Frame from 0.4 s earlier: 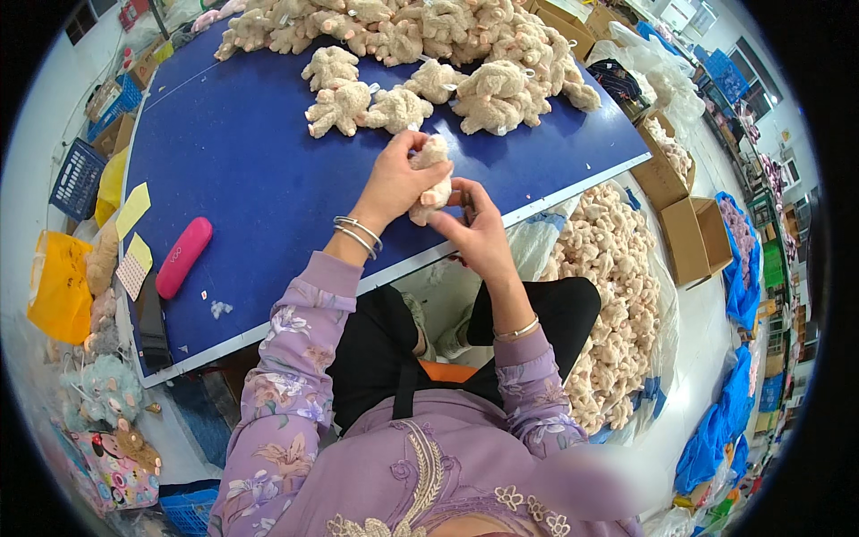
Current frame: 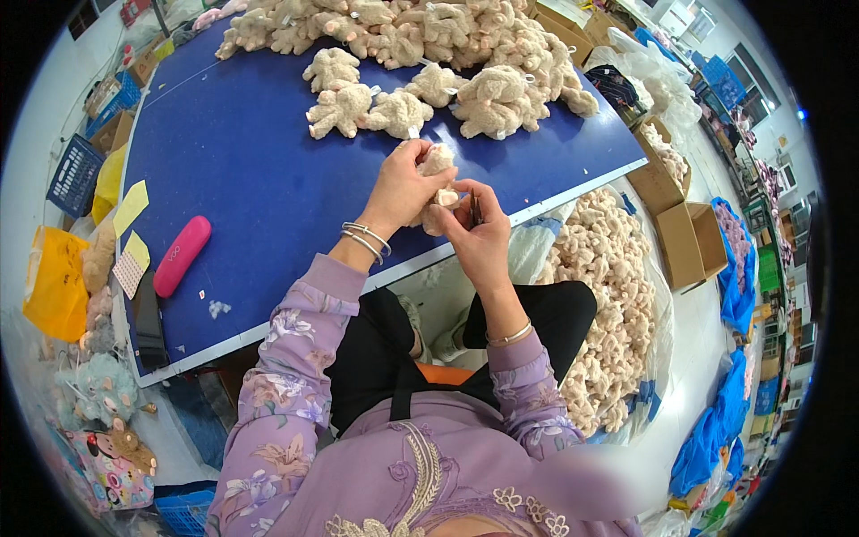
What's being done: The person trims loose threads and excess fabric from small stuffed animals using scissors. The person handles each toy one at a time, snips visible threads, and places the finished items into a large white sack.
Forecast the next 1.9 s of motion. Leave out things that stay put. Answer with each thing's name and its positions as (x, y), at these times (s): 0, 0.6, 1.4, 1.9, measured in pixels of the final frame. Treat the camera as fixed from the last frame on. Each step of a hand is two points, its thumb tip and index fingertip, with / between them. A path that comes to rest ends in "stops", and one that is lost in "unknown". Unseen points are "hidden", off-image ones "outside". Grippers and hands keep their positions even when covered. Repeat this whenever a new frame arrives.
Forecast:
beige stuffed animal: (438, 188) (736, 193) hidden hidden
beige stuffed animal: (400, 113) (406, 111) (448, 175) (441, 189)
small scissors with pink cord: (475, 209) (682, 260) (504, 198) (501, 225)
left hand: (453, 173)/(434, 154) (422, 134)/(402, 109) (439, 172)/(445, 176) (436, 167)/(446, 172)
right hand: (437, 209)/(453, 192) (715, 260)/(697, 231) (472, 191)/(476, 181) (475, 206)/(478, 199)

